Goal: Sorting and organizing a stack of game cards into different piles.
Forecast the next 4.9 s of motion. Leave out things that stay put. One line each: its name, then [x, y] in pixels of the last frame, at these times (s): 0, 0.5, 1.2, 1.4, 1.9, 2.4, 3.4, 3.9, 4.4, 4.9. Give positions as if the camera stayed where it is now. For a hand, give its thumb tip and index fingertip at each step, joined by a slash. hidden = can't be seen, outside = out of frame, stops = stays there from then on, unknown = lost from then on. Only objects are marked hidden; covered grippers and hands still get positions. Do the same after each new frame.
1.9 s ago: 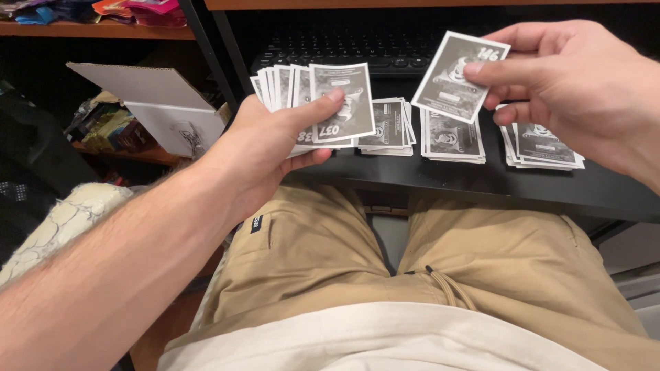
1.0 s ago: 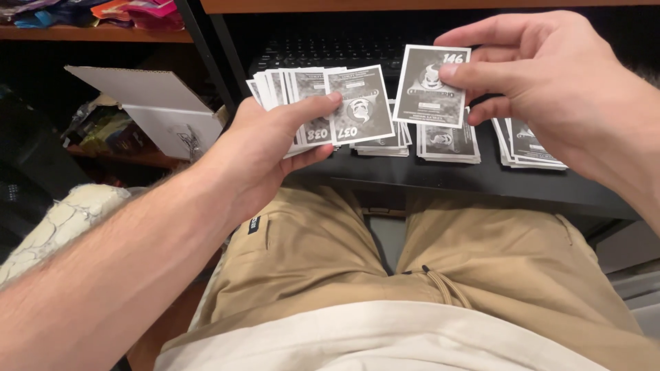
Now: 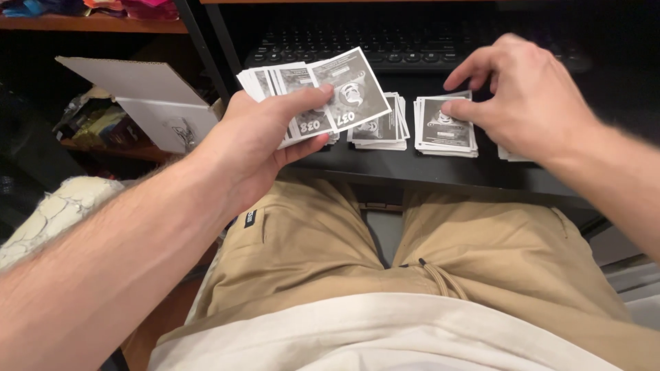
fanned stack of game cards: [294, 100] [232, 74] [229, 65] [227, 74] [228, 72] [231, 77] [244, 79] [319, 108] [315, 108] [331, 119]
game card 146: [448, 123] [437, 134] [437, 134] [437, 134] [437, 134] [437, 134] [437, 134] hidden hidden hidden
game card 037: [350, 89] [400, 38] [307, 114] [307, 114] hidden hidden hidden hidden hidden hidden
game card 038: [303, 101] [263, 71] [270, 56] [299, 45] [315, 113] hidden hidden hidden hidden hidden
game card 027: hidden hidden [224, 65] [247, 72] [264, 72] [315, 107] hidden hidden hidden hidden
game card 008: hidden hidden hidden hidden hidden [255, 75] [317, 115] hidden hidden hidden
grey game card: hidden hidden hidden hidden hidden hidden [313, 42] [446, 110] [448, 125] hidden
game card 141: hidden hidden hidden hidden hidden hidden [258, 80] [339, 106] [433, 51] [447, 129]
game card 049: hidden hidden hidden hidden hidden hidden hidden hidden [336, 110] [358, 121]
left hand: [324, 90]/[327, 93] [254, 63]/[250, 63] [243, 52]/[244, 52] [237, 56]/[250, 58] [243, 55]/[240, 63] [238, 60]/[248, 66] [264, 68]/[276, 66] [315, 93]/[335, 102] [340, 101]/[347, 101] [344, 104]/[352, 112]
right hand: [451, 110]/[457, 92] [426, 33]/[417, 38] [305, 24]/[311, 54] [307, 52]/[300, 49] [319, 103]/[322, 79] [321, 102]/[324, 83] [326, 54]/[324, 37] [459, 106]/[461, 87] [439, 65]/[419, 62] [447, 122]/[453, 96]

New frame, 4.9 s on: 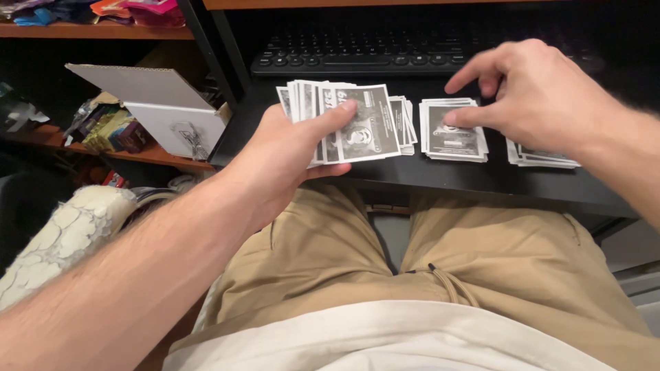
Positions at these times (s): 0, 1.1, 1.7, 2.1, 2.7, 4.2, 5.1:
fanned stack of game cards: [335, 122] [280, 91] [335, 136] [338, 119] [344, 126] [327, 116] [288, 101]
game card 049: [363, 124] [322, 129] hidden hidden hidden hidden hidden
game card 185: hidden [309, 89] [406, 143] [408, 138] [589, 75] hidden hidden
game card 199: hidden [265, 90] [358, 139] [376, 112] [383, 128] hidden hidden
game card 099: hidden hidden [333, 139] [341, 124] [334, 126] [412, 86] [383, 122]
game card 016: hidden hidden hidden hidden hidden [350, 117] [345, 58]
left hand: [349, 107]/[356, 114] [298, 74]/[301, 76] [373, 130]/[386, 133] [363, 116]/[380, 115] [351, 115]/[364, 124] [351, 103]/[356, 109] [304, 85]/[317, 87]
right hand: [452, 123]/[458, 97] [323, 38]/[337, 64] [427, 119]/[424, 140] [429, 117]/[423, 124] [615, 58]/[602, 40] [409, 121]/[387, 106] [365, 76]/[370, 68]

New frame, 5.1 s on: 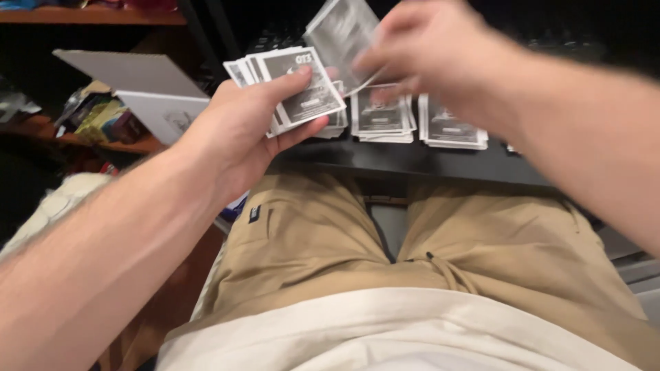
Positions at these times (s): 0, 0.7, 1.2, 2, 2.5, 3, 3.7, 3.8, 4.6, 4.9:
fanned stack of game cards: [287, 88] [265, 75] [245, 67] [311, 94] [326, 97] [341, 98] [341, 110] [340, 110] [345, 110] [344, 114]
game card 016: [345, 43] [324, 104] hidden hidden hidden hidden hidden hidden hidden hidden
game card 013: [303, 86] [298, 71] [322, 90] hidden hidden hidden hidden hidden hidden hidden
game card 166: hidden hidden [270, 67] [477, 42] [481, 55] [583, 37] [588, 51] [578, 63] [540, 122] [542, 121]
game card 034: hidden hidden hidden [338, 97] [361, 93] [377, 97] [377, 111] [377, 112] [382, 110] [383, 115]
left hand: [303, 71]/[317, 74] [275, 57]/[286, 62] [266, 53]/[265, 57] [329, 72]/[341, 83] [333, 78]/[350, 90] [349, 84]/[364, 92] [349, 98]/[361, 104] [349, 97]/[361, 105] [353, 95]/[367, 110] [355, 100]/[367, 112]
right hand: [366, 63]/[371, 55] [331, 50]/[340, 48] [335, 72]/[335, 56] [492, 28]/[474, 35] [495, 41]/[476, 52] [603, 21]/[588, 26] [608, 36]/[611, 14] [594, 46]/[602, 22] [546, 98]/[547, 74] [556, 165]/[501, 108]

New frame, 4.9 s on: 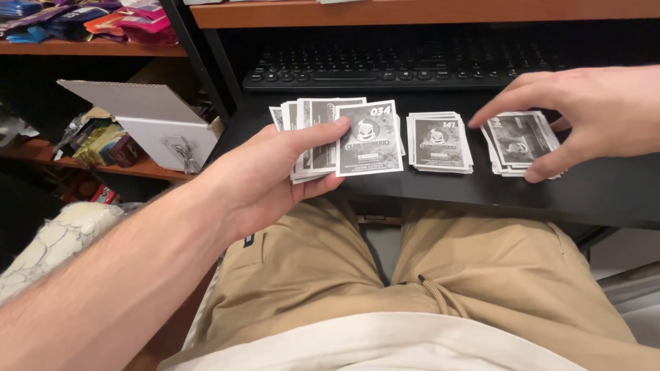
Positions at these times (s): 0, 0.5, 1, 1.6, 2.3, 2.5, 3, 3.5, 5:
fanned stack of game cards: [332, 138] [329, 139] [331, 142] [320, 133] [263, 115] [257, 102] [272, 111] [285, 112] [244, 107]
game card 141: [438, 143] [438, 143] [438, 143] [461, 133] [456, 137] [456, 137] [456, 137] hidden hidden
game card 166: [523, 139] [541, 132] [536, 137] stops
game card 034: [368, 138] [363, 137] [365, 144] [353, 136] [353, 81] [316, 119] [310, 138] stops
grey game card: hidden hidden hidden hidden [278, 114] [276, 100] [369, 58] [370, 139] [370, 139]
game card 117: hidden hidden hidden hidden hidden hidden [289, 110] [308, 109] [446, 142]
pile of game cards: [524, 144] [542, 138] [536, 140] stops
pile of game cards: [439, 143] [439, 143] [439, 143] [462, 138] [442, 160] stops
left hand: [341, 125]/[354, 135] [334, 124]/[349, 134] [338, 130]/[351, 136] [325, 124]/[337, 128] [258, 104]/[264, 105] [256, 91]/[268, 93] [282, 97]/[300, 96] [291, 103]/[300, 107] [264, 96]/[267, 102]
right hand: [539, 180]/[485, 126] [539, 167]/[519, 136] [487, 155]/[456, 94] [457, 165]/[436, 139] [365, 68]/[379, 66] [328, 106]/[329, 88] [382, 63]/[380, 50] [365, 102]/[375, 92] [360, 99]/[360, 79]

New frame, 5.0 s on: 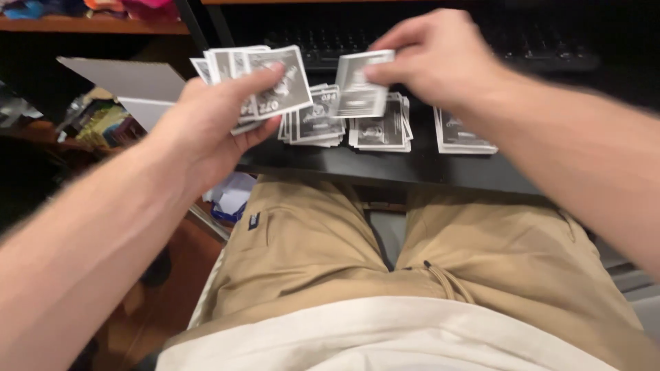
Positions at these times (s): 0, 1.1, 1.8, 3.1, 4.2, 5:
fanned stack of game cards: [256, 82] [275, 90] [270, 86] [239, 68] [259, 81] [279, 85]
game card 072: [278, 81] [377, 106] [373, 118] hidden hidden hidden
game card 024: hidden [311, 80] [395, 70] hidden hidden hidden
game card 043: hidden [270, 92] [294, 79] [321, 109] hidden hidden
left hand: [276, 71]/[279, 79] [274, 72]/[288, 83] [287, 66]/[294, 78] [231, 53]/[246, 58] [265, 61]/[279, 70] [291, 70]/[292, 72]
right hand: [374, 80]/[374, 59] [385, 97]/[379, 77] [397, 63]/[394, 49] [318, 100]/[316, 75] [328, 51]/[331, 54] [369, 33]/[363, 62]

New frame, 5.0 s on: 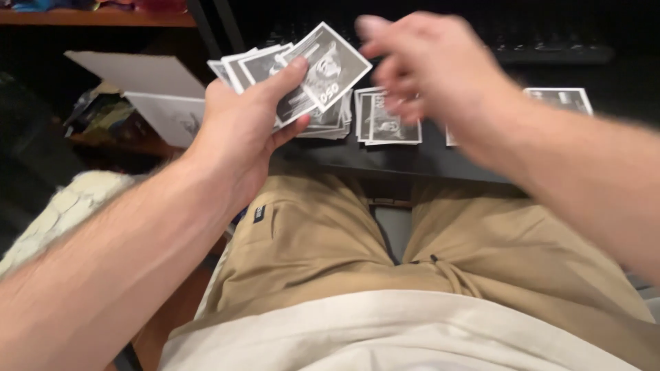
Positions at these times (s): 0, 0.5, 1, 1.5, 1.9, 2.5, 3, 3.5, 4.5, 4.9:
fanned stack of game cards: [284, 80] [297, 88] [264, 83] [250, 77] [242, 74] [243, 69] [238, 69] [232, 57] [335, 103] [329, 103]
game card 050: [328, 66] [393, 88] [397, 119] stops
game card 007: hidden [326, 84] [367, 52] [323, 107] [323, 107] hidden hidden hidden hidden hidden
game card 023: hidden hidden [278, 82] [268, 77] [331, 66] [325, 114] [325, 114] hidden hidden hidden
game card 044: hidden hidden hidden hidden [265, 72] [270, 67] [332, 50] [324, 102] hidden hidden
game card 127: hidden hidden hidden hidden hidden hidden [258, 64] [262, 50] [481, 117] [481, 117]
game card 028: hidden hidden hidden hidden hidden hidden [234, 81] [218, 57] [368, 100] [446, 46]
left hand: [296, 65]/[296, 67] [286, 68]/[306, 79] [295, 73]/[307, 72] [283, 69]/[285, 69] [257, 57]/[262, 64] [270, 55]/[267, 57] [233, 57]/[251, 62] [240, 42]/[243, 42] [347, 91]/[360, 101] [349, 89]/[358, 93]
right hand: [375, 25]/[369, 55] [391, 78]/[388, 55] [374, 46]/[382, 37] [296, 38]/[310, 66] [353, 47]/[355, 38] [282, 94]/[304, 89] [352, 39]/[348, 38] [327, 67]/[326, 55] [467, 68]/[468, 61] [466, 60]/[448, 62]

